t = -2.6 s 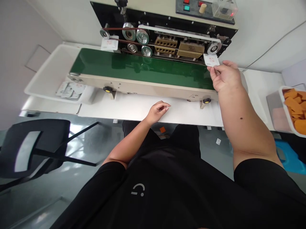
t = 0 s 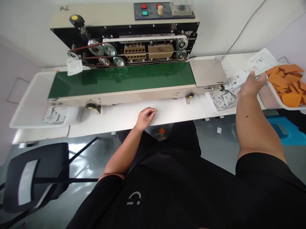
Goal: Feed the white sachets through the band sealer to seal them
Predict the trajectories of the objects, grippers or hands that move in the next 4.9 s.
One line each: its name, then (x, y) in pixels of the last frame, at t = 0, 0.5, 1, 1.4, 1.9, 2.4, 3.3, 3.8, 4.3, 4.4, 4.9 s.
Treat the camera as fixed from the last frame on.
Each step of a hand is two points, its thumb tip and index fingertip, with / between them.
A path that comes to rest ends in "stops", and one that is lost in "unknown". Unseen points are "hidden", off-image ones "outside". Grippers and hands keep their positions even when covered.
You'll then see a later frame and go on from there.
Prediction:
bunch of white sachets: hidden hidden (207, 85) (169, 95) (167, 101) (158, 109) (156, 105) (158, 105) (159, 110) stops
left hand: (155, 113)/(156, 112) (156, 113)/(157, 112) (164, 111)/(162, 103) (164, 106)/(156, 97) (164, 109)/(156, 101) (161, 112)/(154, 102) (154, 107)/(149, 103) (150, 104)/(148, 103) (158, 110)/(153, 104) (158, 110)/(152, 102) (161, 109)/(155, 105)

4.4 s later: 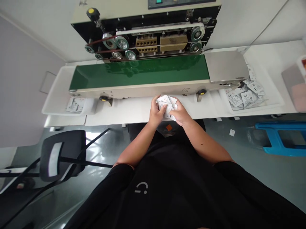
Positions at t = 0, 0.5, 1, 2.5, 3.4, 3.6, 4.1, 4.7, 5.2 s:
bunch of white sachets: (167, 106) (166, 105) (155, 102) (163, 106) (163, 105) (163, 104) (163, 104) stops
white sachet: hidden hidden (170, 99) (122, 57) (122, 57) (122, 57) (122, 57) (122, 57) hidden
white sachet: hidden hidden hidden hidden hidden hidden hidden (177, 69) (194, 48)
left hand: (166, 105)/(160, 98) (169, 105)/(163, 101) (156, 102)/(152, 98) (163, 107)/(160, 101) (162, 105)/(160, 99) (161, 104)/(159, 100) (159, 104)/(158, 103) (156, 104)/(156, 103) (157, 104)/(156, 103)
right hand: (166, 110)/(167, 99) (174, 100)/(175, 99) (175, 102)/(173, 101) (170, 104)/(168, 101) (170, 104)/(172, 103) (171, 103)/(170, 101) (168, 107)/(168, 105) (207, 74)/(209, 70) (210, 55)/(211, 51)

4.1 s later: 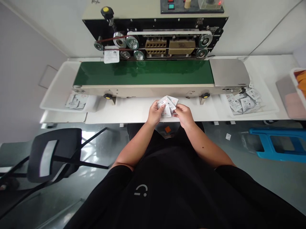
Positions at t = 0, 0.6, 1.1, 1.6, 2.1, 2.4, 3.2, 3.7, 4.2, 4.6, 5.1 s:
bunch of white sachets: (167, 105) (166, 104) (166, 105) (166, 105) (168, 107) (165, 108) (165, 107) (167, 108) (165, 112) stops
white sachet: hidden (208, 68) (210, 52) (96, 56) (96, 56) (96, 56) (96, 56) (96, 56) (96, 56) hidden hidden
white sachet: hidden hidden hidden hidden hidden (183, 95) (198, 54) (176, 55) stops
white sachet: hidden hidden hidden hidden hidden hidden hidden hidden (212, 64) (214, 55) (192, 52)
right hand: (172, 107)/(172, 106) (214, 78)/(216, 74) (215, 60)/(216, 57) (192, 87)/(190, 86) (174, 111)/(172, 106) (186, 98)/(187, 98) (206, 57)/(205, 56) (171, 111)/(172, 113) (211, 75)/(209, 77) (219, 65)/(214, 64) (198, 55)/(197, 60)

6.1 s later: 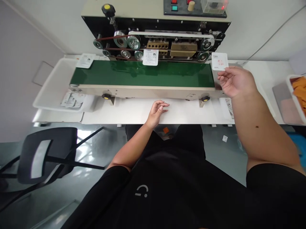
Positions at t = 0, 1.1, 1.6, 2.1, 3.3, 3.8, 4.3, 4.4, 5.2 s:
white sachet: (220, 62) (171, 56) (171, 56) (171, 56) (171, 56) hidden hidden hidden hidden
bunch of white sachets: hidden hidden (250, 76) (282, 76) (181, 101) (175, 104) (171, 108) (167, 107) (166, 106)
white sachet: hidden hidden hidden hidden hidden hidden hidden (179, 107) (202, 58)
left hand: (162, 107)/(162, 104) (164, 106)/(163, 104) (165, 106)/(164, 105) (166, 107)/(164, 106) (167, 97)/(165, 93) (173, 109)/(165, 100) (172, 113)/(167, 102) (171, 112)/(166, 102) (169, 110)/(164, 101)
right hand: (224, 73)/(225, 70) (241, 88)/(253, 82) (248, 82)/(253, 84) (276, 81)/(282, 75) (190, 107)/(189, 101) (176, 107)/(176, 100) unknown

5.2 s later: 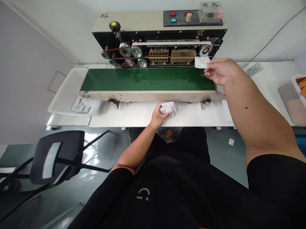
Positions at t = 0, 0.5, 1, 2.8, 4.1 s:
white sachet: (202, 62) (182, 63) (182, 63) (182, 63) hidden
right hand: (206, 66)/(205, 66) (183, 108)/(182, 105) (174, 116)/(176, 115) (200, 79)/(195, 80) unknown

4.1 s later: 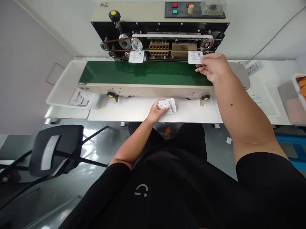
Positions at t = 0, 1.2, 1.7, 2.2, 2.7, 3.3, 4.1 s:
white sachet: hidden (219, 59) (184, 57) stops
white sachet: hidden hidden hidden (177, 103) (222, 59) (187, 58) (187, 58)
white sachet: hidden hidden hidden hidden hidden (165, 108) (222, 58)
left hand: (168, 108)/(164, 102) (167, 107)/(163, 102) (166, 106)/(163, 101) (168, 107)/(164, 104) (167, 106)/(163, 104) (162, 102)/(163, 103) (165, 104)/(166, 103)

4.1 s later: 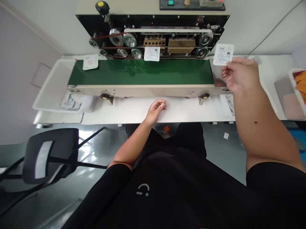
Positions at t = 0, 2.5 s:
white sachet: (223, 55) (107, 52)

